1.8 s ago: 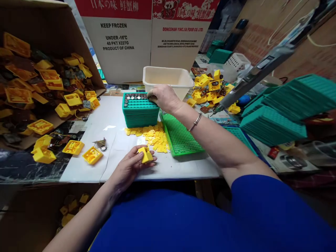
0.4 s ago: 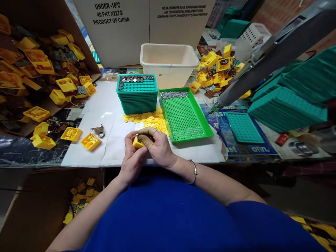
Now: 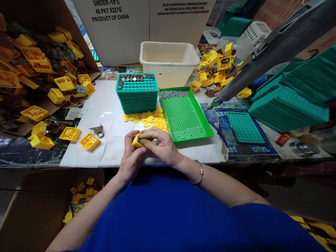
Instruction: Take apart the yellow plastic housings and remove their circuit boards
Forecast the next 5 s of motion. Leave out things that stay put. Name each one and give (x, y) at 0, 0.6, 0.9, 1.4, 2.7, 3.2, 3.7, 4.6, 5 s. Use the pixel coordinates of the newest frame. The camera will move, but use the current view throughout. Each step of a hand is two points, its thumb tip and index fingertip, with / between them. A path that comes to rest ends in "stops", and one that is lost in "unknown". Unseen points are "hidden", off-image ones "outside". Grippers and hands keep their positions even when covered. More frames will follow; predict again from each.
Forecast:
yellow plastic housing: (138, 141) (140, 145) (132, 149) (121, 151) (141, 147) (146, 144) (150, 148) (160, 144) (162, 144)
grey electric screwdriver: (270, 55) (270, 55) (270, 55) (270, 55) (270, 55) (270, 55) (270, 55) (274, 54) (268, 69)
left hand: (147, 147)/(138, 132) (147, 151)/(144, 136) (133, 146)/(135, 141) (123, 147)/(125, 144) (144, 143)/(143, 139) (151, 146)/(151, 138) (152, 155)/(157, 146) (168, 141)/(164, 140) (171, 141)/(166, 140)
right hand: (140, 140)/(139, 140) (141, 143)/(147, 139) (141, 126)/(143, 129) (145, 136)/(147, 135) (150, 148)/(150, 148) (150, 143)/(147, 140) (149, 151)/(150, 144) (222, 84)/(220, 89) (224, 88)/(216, 92)

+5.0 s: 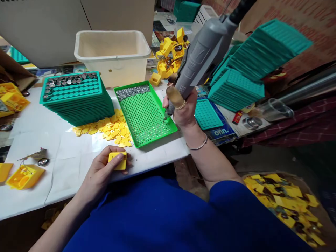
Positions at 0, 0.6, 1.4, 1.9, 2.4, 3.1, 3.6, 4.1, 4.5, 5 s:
yellow plastic housing: (118, 161) (118, 158) (117, 159) (118, 161) outside hidden hidden hidden hidden hidden
grey electric screwdriver: (198, 62) (200, 51) (144, 84) (162, 79) (179, 74) stops
yellow plastic housing: (25, 176) (25, 176) (25, 176) (25, 176) (25, 176) (50, 184) (79, 179) (88, 173) (87, 173) (94, 170)
small circuit board with wired buzzer: (39, 155) (39, 155) (39, 155) (39, 155) (39, 155) (56, 163) (87, 156) (93, 150) (92, 150) (96, 155)
left hand: (127, 155)/(125, 153) (118, 154)/(121, 149) (118, 154)/(123, 149) (122, 155)/(124, 151) (12, 231)/(25, 226) (51, 187)/(49, 183) (84, 191)/(74, 165) (87, 181)/(81, 171) (87, 182)/(79, 171) (100, 178)/(91, 164)
right hand: (166, 87)/(166, 90) (149, 83)/(151, 95) (80, 144)/(107, 135) unknown

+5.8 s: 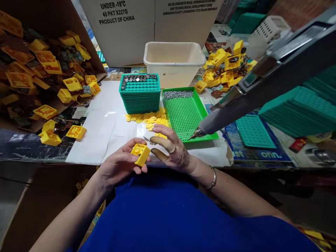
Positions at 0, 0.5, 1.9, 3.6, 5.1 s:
grey electric screwdriver: (268, 78) (268, 78) (268, 78) (268, 78) (288, 73)
yellow plastic housing: (141, 154) (138, 146) (141, 148) (155, 146) (161, 146)
small circuit board with wired buzzer: (149, 138) (156, 144) (143, 149) (155, 146) (161, 146)
left hand: (140, 159)/(144, 145) (144, 149)/(138, 139) (145, 149)/(146, 142) (156, 146)/(159, 138) (163, 145)/(165, 138)
right hand: (153, 149)/(150, 141) (150, 148)/(147, 140) (146, 150)/(142, 146) (240, 90)/(257, 63) (220, 102)/(199, 114)

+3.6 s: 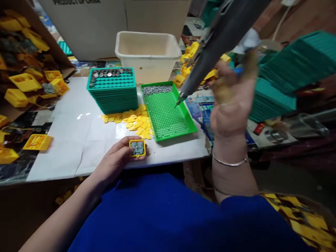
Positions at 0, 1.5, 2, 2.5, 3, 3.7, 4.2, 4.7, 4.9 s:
grey electric screwdriver: (220, 41) (248, 65) (248, 61) (248, 57) (233, 43) stops
yellow plastic housing: (137, 148) (144, 146) (144, 147) (141, 147) (111, 145) (107, 145) (105, 146) (106, 146) (110, 147)
small circuit board with wired buzzer: (137, 148) (144, 146) (144, 147) (141, 147) hidden hidden hidden hidden hidden
left hand: (137, 148)/(141, 139) (145, 146)/(147, 138) (144, 144)/(149, 139) (141, 145)/(142, 139) (113, 141)/(117, 136) (109, 141)/(114, 135) (105, 142)/(112, 136) (101, 143)/(110, 138) (103, 144)/(112, 138)
right hand: (209, 84)/(222, 55) (187, 99)/(173, 112) unknown

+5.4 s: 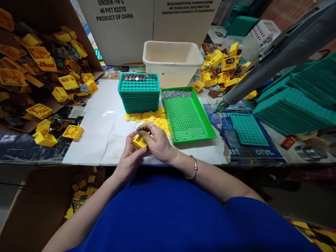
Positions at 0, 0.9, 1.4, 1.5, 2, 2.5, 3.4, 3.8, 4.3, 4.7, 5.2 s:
yellow plastic housing: (139, 141) (140, 140) (137, 140) (138, 142) (140, 143) (139, 145) (136, 145) (144, 146) (150, 144) (152, 148) (153, 148)
silver button batteries: (139, 130) (141, 135) (142, 134) (143, 136) (142, 142) hidden hidden hidden hidden hidden hidden
left hand: (148, 147)/(140, 131) (151, 148)/(139, 129) (143, 141)/(137, 131) (139, 139)/(138, 132) (147, 147)/(143, 137) (140, 143)/(141, 137) (138, 141)/(139, 137) (146, 142)/(147, 138) (157, 148)/(156, 139) (156, 155)/(160, 146) (161, 147)/(157, 144)
right hand: (139, 131)/(137, 132) (139, 138)/(141, 138) (143, 138)/(142, 138) (144, 139)/(142, 140) (144, 144)/(143, 145) (144, 132)/(148, 133) (146, 123)/(145, 122) (151, 146)/(149, 145) (152, 145)/(153, 142) (153, 150)/(152, 143) (219, 113)/(271, 80)

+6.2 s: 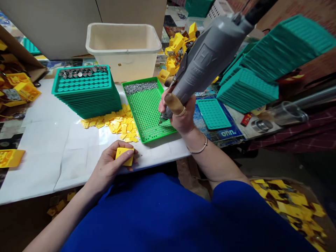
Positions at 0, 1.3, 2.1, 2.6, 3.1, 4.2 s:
grey electric screwdriver: (201, 64) hidden (165, 74) (162, 81) stops
yellow plastic housing: (10, 158) (10, 158) (1, 168) (77, 181) (67, 186) (67, 186)
yellow plastic housing: outside outside outside outside (31, 147) (45, 145)
left hand: (135, 150)/(131, 151) (125, 150)/(129, 148) (11, 171)/outside (89, 185)/(88, 175) (30, 167)/(33, 150) (39, 158)/(44, 156)

